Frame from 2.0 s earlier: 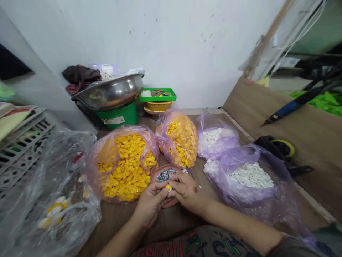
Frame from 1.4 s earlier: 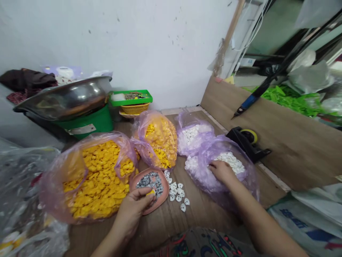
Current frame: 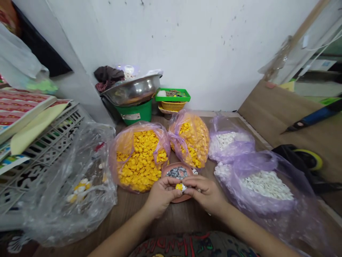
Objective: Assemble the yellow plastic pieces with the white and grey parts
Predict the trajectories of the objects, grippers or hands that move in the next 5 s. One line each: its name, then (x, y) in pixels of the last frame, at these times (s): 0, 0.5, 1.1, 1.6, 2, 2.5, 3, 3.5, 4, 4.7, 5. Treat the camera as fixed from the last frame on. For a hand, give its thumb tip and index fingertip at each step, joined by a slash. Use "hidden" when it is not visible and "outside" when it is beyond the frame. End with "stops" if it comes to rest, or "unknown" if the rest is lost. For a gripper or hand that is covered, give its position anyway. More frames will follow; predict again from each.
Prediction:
yellow plastic piece with white rim: (179, 187) (179, 187) (179, 186) (80, 178) hidden hidden hidden hidden hidden hidden hidden
white plastic cap: (184, 188) (183, 188) (182, 187) (84, 175) hidden hidden hidden hidden hidden hidden hidden
yellow plastic shell half: hidden hidden hidden hidden hidden (158, 175) (168, 186) (175, 188) stops
left hand: (185, 192)/(178, 182) (182, 187)/(178, 183) (180, 185)/(180, 183) (89, 175)/(87, 174) (125, 168)/(125, 164) (160, 174)/(158, 173) (171, 187)/(172, 182) (178, 189)/(179, 186) (177, 187)/(179, 186) (179, 183)/(181, 183) (179, 186)/(181, 187)
right hand: (185, 188)/(180, 185) (180, 195)/(177, 185) (183, 187)/(172, 181) (191, 186)/(185, 181) (189, 193)/(183, 194) (178, 192)/(177, 192) (183, 184)/(182, 190) (176, 179)/(173, 184) (176, 183)/(169, 185) (182, 184)/(169, 180) (181, 185)/(170, 183)

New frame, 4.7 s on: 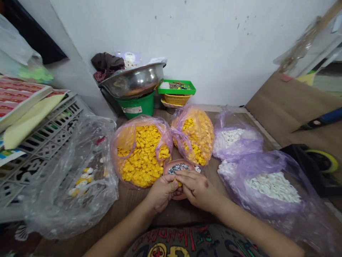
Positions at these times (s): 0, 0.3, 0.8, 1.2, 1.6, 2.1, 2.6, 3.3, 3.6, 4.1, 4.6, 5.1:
yellow plastic shell half: (179, 183) (179, 186) (177, 184) (175, 180) (178, 178) (176, 179) (174, 176) (172, 179) stops
yellow plastic shell half: hidden hidden hidden hidden (191, 159) (181, 172) (178, 170) (173, 177) (173, 177) (173, 178) (173, 179) hidden
left hand: (182, 182)/(184, 182) (182, 186)/(184, 185) (179, 184)/(180, 179) (178, 181)/(177, 175) (181, 179)/(179, 173) (179, 182)/(180, 173) (178, 179)/(178, 170) (178, 183)/(177, 174) (178, 183)/(177, 174) (178, 182)/(178, 176) (176, 182)/(174, 171) (178, 184)/(175, 177)
right hand: (184, 183)/(171, 179) (184, 184)/(172, 182) (196, 159)/(188, 155) (199, 151)/(194, 144) (191, 162)/(191, 155) (184, 172)/(178, 168) (179, 173)/(173, 167) (177, 179)/(169, 177) (177, 179)/(169, 177) (177, 178)/(168, 178) (176, 184)/(167, 179) (178, 182)/(168, 179)

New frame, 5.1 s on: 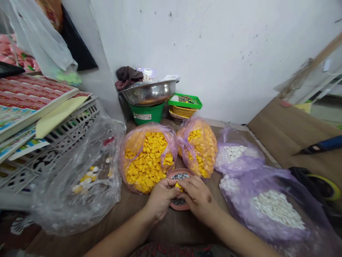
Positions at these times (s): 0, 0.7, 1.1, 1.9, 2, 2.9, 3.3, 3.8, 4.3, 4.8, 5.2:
yellow plastic shell half: (178, 187) (179, 191) (184, 189) (184, 184) (181, 185) (187, 185) (186, 185) (184, 187) (182, 183) (192, 187) (194, 190)
white perforated plastic disc: hidden hidden hidden hidden hidden (192, 185) (190, 187) (186, 188) (183, 185) (193, 188) (195, 192)
left hand: (184, 190)/(181, 183) (187, 194)/(180, 190) (184, 185)/(179, 192) (187, 184)/(182, 180) (186, 185)/(181, 181) (191, 188)/(186, 180) (191, 188)/(187, 181) (187, 189)/(184, 183) (188, 186)/(181, 181) (198, 191)/(192, 183) (200, 195)/(194, 186)
right hand: (183, 188)/(174, 184) (184, 192)/(177, 191) (184, 191)/(185, 194) (212, 177)/(206, 177) (207, 182)/(199, 181) (195, 187)/(187, 180) (188, 191)/(181, 187) (187, 187)/(181, 184) (229, 184)/(221, 179) (256, 193)/(251, 194) (258, 188)/(252, 186)

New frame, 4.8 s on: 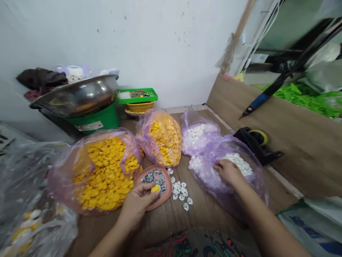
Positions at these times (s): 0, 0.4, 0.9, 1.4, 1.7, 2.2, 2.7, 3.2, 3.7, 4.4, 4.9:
yellow plastic shell half: (156, 189) (157, 192) (150, 193) (153, 195) (153, 197) (148, 193) (147, 197) (148, 201) (96, 215) (12, 237) hidden
white plastic cap: hidden (212, 161) (157, 187) (155, 190) (156, 191) (151, 191) (152, 195) (152, 199) (150, 199) (22, 228) hidden
left hand: (161, 190)/(157, 184) (163, 194)/(158, 187) (157, 196)/(154, 187) (159, 198)/(156, 191) (159, 198)/(157, 191) (154, 193)/(150, 188) (154, 199)/(147, 193) (154, 202)/(148, 200) (146, 199)/(143, 203) (24, 226)/(21, 228) (108, 197)/(109, 189)
right hand: (216, 166)/(213, 168) (211, 164)/(208, 164) (163, 186)/(156, 189) (161, 190)/(152, 184) (156, 193)/(153, 189) (155, 193)/(146, 188) (153, 196)/(148, 195) (151, 205)/(150, 199) (148, 204)/(148, 201) (155, 197)/(151, 200) (158, 193)/(156, 200)

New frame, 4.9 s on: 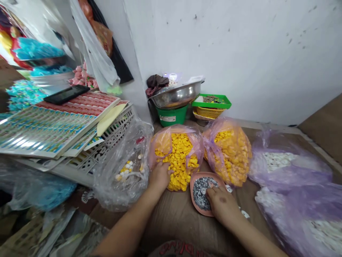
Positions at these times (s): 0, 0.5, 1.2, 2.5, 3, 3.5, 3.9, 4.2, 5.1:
yellow plastic shell half: hidden (185, 184) (209, 193) (212, 194) (212, 192) (211, 197) (207, 193) (201, 183) (205, 181)
left hand: (172, 171)/(174, 165) (183, 171)/(183, 167) (212, 191)/(210, 188) (216, 192)/(216, 190) (214, 188)/(214, 187) (213, 192)/(214, 191) (210, 187)/(209, 188) (201, 181)/(200, 176) (207, 180)/(205, 174)
right hand: (211, 194)/(208, 198) (214, 192)/(209, 192) (209, 184)/(205, 185) (214, 187)/(207, 187) (215, 188)/(208, 185) (215, 192)/(207, 192) (212, 196)/(202, 187) (226, 161)/(219, 160) (213, 175)/(210, 177)

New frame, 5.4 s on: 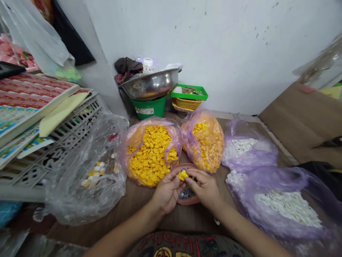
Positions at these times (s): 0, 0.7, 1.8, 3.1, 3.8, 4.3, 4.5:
yellow plastic shell half: (182, 176) (181, 175) (182, 180) (198, 191) (190, 177) (195, 181) (194, 180)
left hand: (183, 176)/(181, 169) (184, 176)/(183, 171) (184, 179)/(182, 171) (202, 193)/(205, 183) (194, 178)/(191, 173) (200, 180)/(194, 175) (201, 184)/(193, 177)
right hand: (188, 177)/(183, 173) (188, 177)/(181, 175) (182, 183)/(179, 176) (198, 193)/(196, 193) (263, 180)/(253, 176) (215, 179)/(209, 182) (209, 178)/(205, 178)

